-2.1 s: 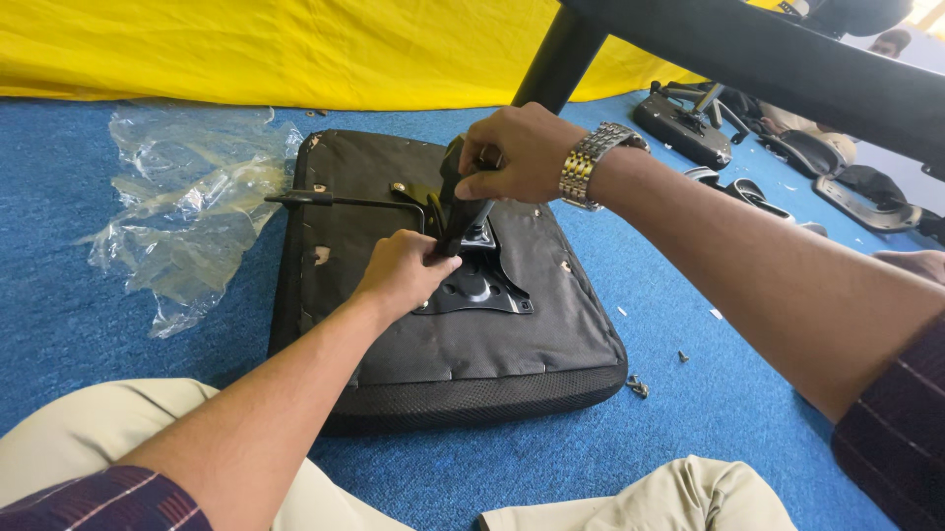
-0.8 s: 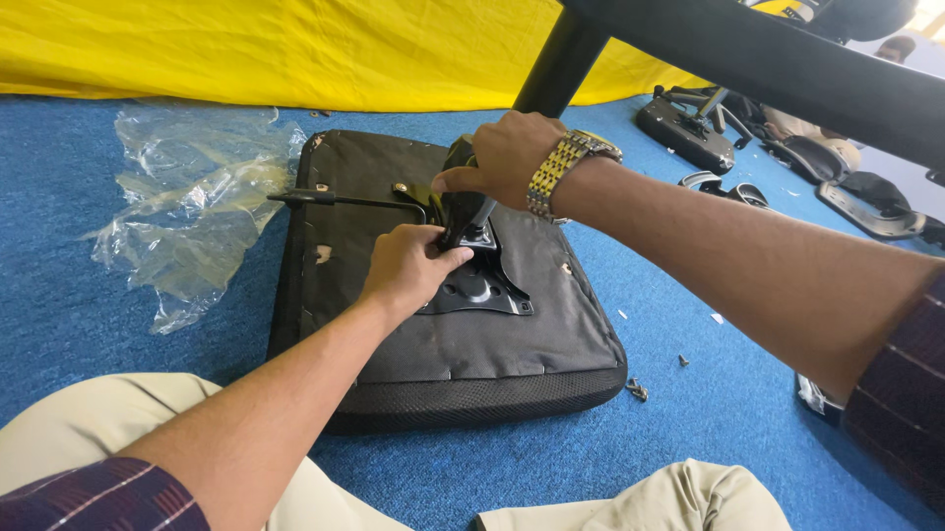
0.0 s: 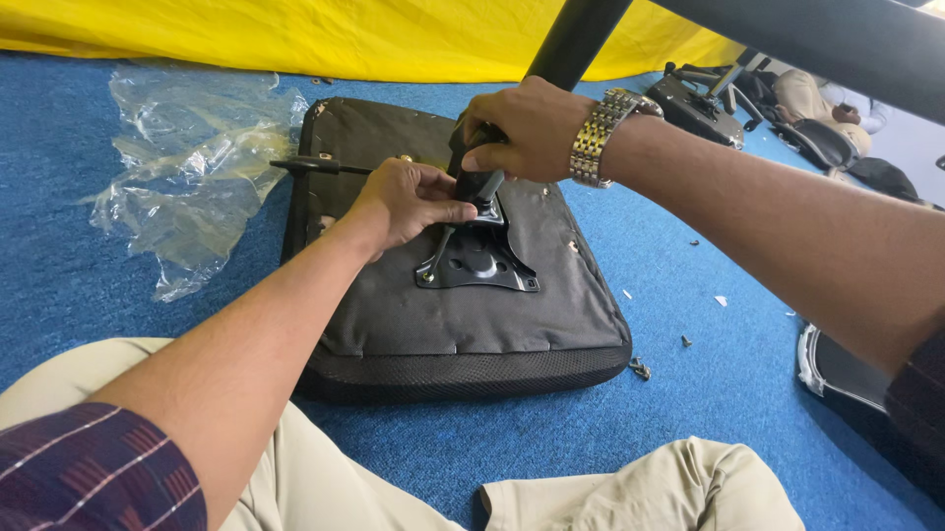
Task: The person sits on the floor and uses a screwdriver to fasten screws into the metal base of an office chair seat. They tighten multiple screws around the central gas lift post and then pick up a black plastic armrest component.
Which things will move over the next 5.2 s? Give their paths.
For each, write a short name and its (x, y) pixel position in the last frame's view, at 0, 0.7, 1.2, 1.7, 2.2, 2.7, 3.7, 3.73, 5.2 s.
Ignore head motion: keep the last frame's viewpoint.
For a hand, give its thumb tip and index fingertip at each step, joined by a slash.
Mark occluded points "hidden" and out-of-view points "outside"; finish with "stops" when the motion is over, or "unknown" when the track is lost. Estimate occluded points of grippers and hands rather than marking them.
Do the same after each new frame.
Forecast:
black-handled screwdriver: (470, 184) (456, 180) (471, 177) (471, 168) (459, 204) (476, 214) (486, 213) (485, 210) (478, 201)
left hand: (470, 218)/(465, 199) (480, 205)/(470, 197) (489, 214)/(461, 178) (471, 201)/(461, 164) (497, 96)/(465, 122) (531, 103)/(498, 128) (572, 110)/(511, 115) (572, 108)/(514, 117) (567, 90)/(521, 99)
right hand: (458, 165)/(477, 139) (448, 163)/(482, 149) (458, 153)/(504, 155) (469, 166)/(463, 137) (448, 177)/(461, 136) (472, 191)/(478, 158) (474, 199)/(481, 171) (477, 199)/(481, 171) (489, 188)/(493, 173)

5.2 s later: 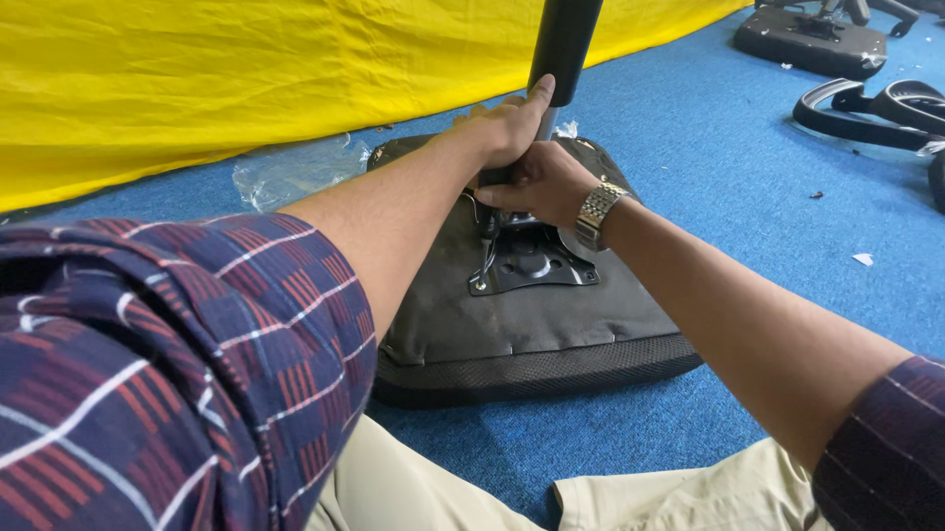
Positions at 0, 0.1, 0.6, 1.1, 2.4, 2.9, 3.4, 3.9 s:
left hand: (549, 82)/(524, 101) (547, 82)/(524, 101) (536, 80)/(507, 102) (532, 78)/(508, 108) (555, 87)/(518, 71) (503, 105)/(497, 87) (515, 91)/(491, 80) (540, 97)/(504, 74)
right hand: (476, 200)/(492, 182) (476, 206)/(507, 189) (470, 210)/(498, 188) (466, 209)/(503, 181) (456, 179)/(452, 168) (440, 161)/(449, 163) (442, 177)/(442, 172) (449, 175)/(434, 157)

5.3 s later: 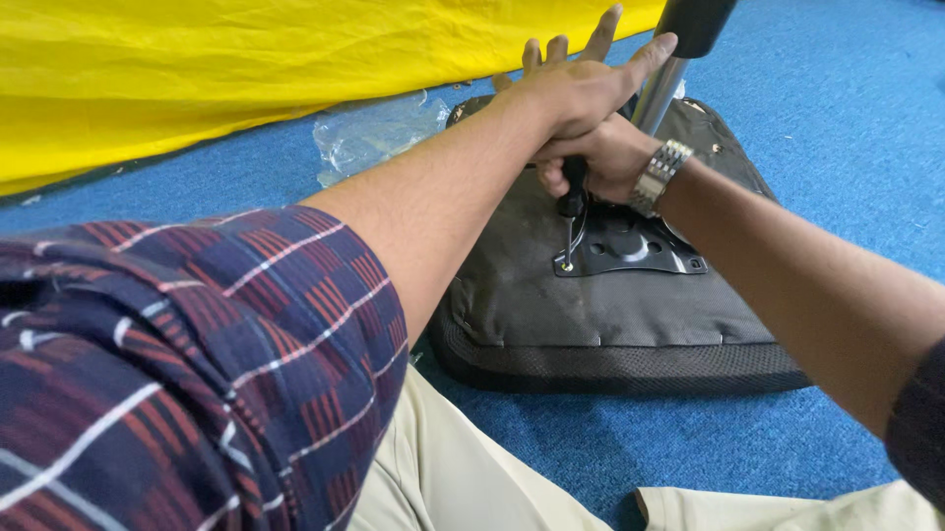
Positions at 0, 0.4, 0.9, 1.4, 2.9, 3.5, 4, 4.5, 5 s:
black-handled screwdriver: (573, 189) (573, 203) (583, 176) (598, 209) (786, 273) (780, 292) (791, 306) stops
black office chair seat with gas lift base: (617, 229) (617, 229) (617, 229) (617, 229) (618, 227) (615, 223) (644, 226) (663, 242) (597, 225)
left hand: (659, 57)/(608, 8) (646, 63)/(617, 16) (668, 62)/(626, 17) (704, 50)/(632, 39) (490, 403)/(500, 272) (571, 319)/(541, 204) unknown
right hand: (525, 148)/(527, 147) (542, 107)/(543, 102) (564, 98)/(581, 115) (563, 171)/(583, 172) (760, 293)/(814, 293) (729, 319)/(796, 313) (725, 318)/(789, 308) (736, 326)/(799, 302) (743, 324)/(791, 298)

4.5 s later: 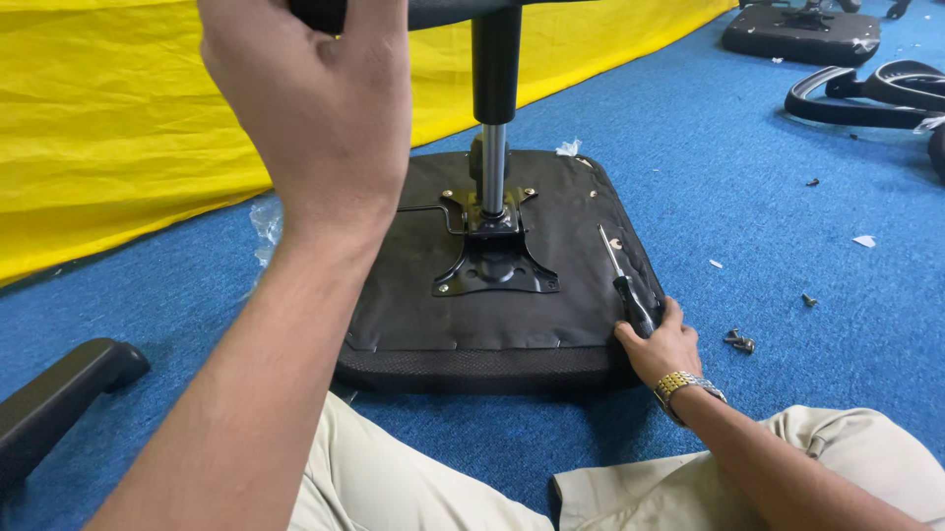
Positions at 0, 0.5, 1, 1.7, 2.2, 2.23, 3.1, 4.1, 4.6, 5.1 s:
black-handled screwdriver: (628, 291) (620, 294) (607, 303) (607, 303) (607, 303) (607, 303) (607, 303) (609, 276) (642, 228) (587, 195)
small metal screw: hidden hidden hidden (747, 331) (567, 285) (558, 285) (528, 285) (543, 269) (543, 269) (551, 272)
left hand: outside/(374, 53) (423, 150)/(352, 101) (478, 385)/(443, 306) (462, 388)/(442, 305) (475, 386)/(452, 302) (475, 386)/(453, 303) (479, 386)/(459, 311) (475, 371)/(457, 289) (522, 304)/(497, 275) (565, 279)/(551, 260)
right hand: (616, 325)/(670, 299) (618, 322)/(659, 296) (719, 308)/(733, 297) (751, 329)/(752, 326) (589, 280)/(601, 271) (576, 283)/(591, 273) (552, 280)/(558, 276) (617, 308)/(647, 280) (647, 219)/(664, 213) (601, 157)/(630, 154)

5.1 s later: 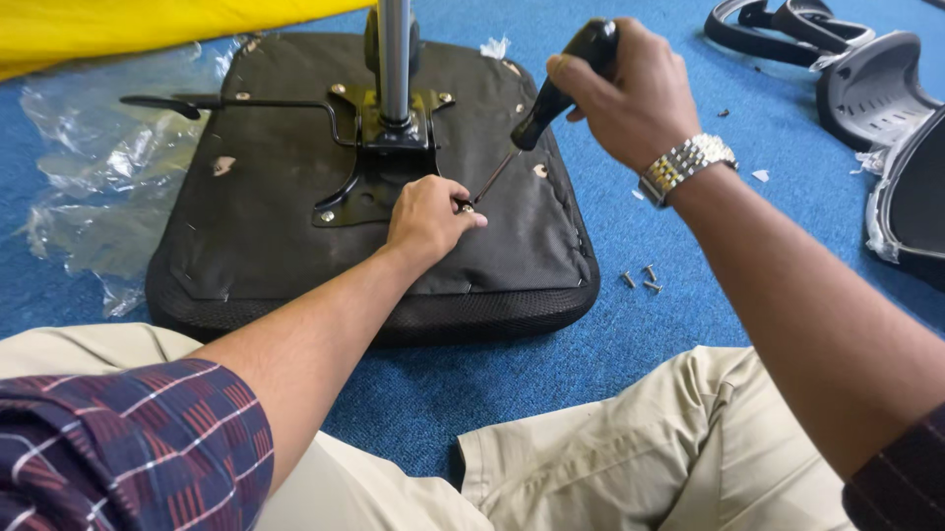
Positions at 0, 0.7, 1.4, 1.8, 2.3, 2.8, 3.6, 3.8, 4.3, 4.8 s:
black-handled screwdriver: (543, 112) (528, 100) (524, 105) (526, 107) (517, 113) (510, 114) (496, 108) (502, 103) (506, 117) (504, 113)
right hand: (556, 64)/(586, 67) (536, 62)/(570, 60) (531, 76)/(569, 65) (534, 87)/(563, 48) (537, 94)/(550, 45) (528, 95)/(525, 62) (502, 86)/(521, 49) (498, 73)/(532, 40) (495, 93)/(538, 57) (510, 89)/(543, 64)

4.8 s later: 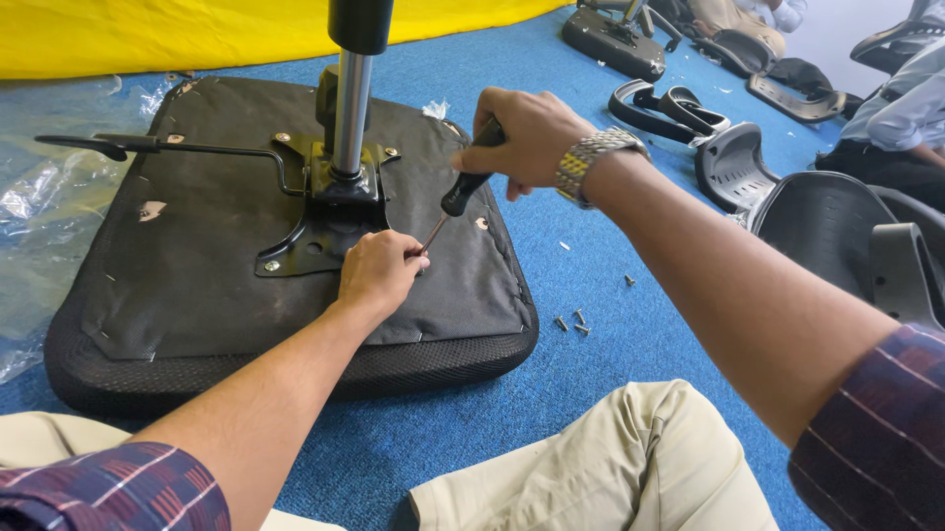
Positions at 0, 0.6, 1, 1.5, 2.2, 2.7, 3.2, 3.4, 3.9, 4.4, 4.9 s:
right hand: (463, 161)/(490, 141) (457, 160)/(490, 145) (453, 165)/(475, 132) (449, 166)/(476, 137) (451, 166)/(465, 123) (448, 162)/(470, 131) (458, 151)/(498, 159) (451, 165)/(468, 121) (464, 159)/(486, 143) (469, 156)/(501, 148) (455, 167)/(483, 143)

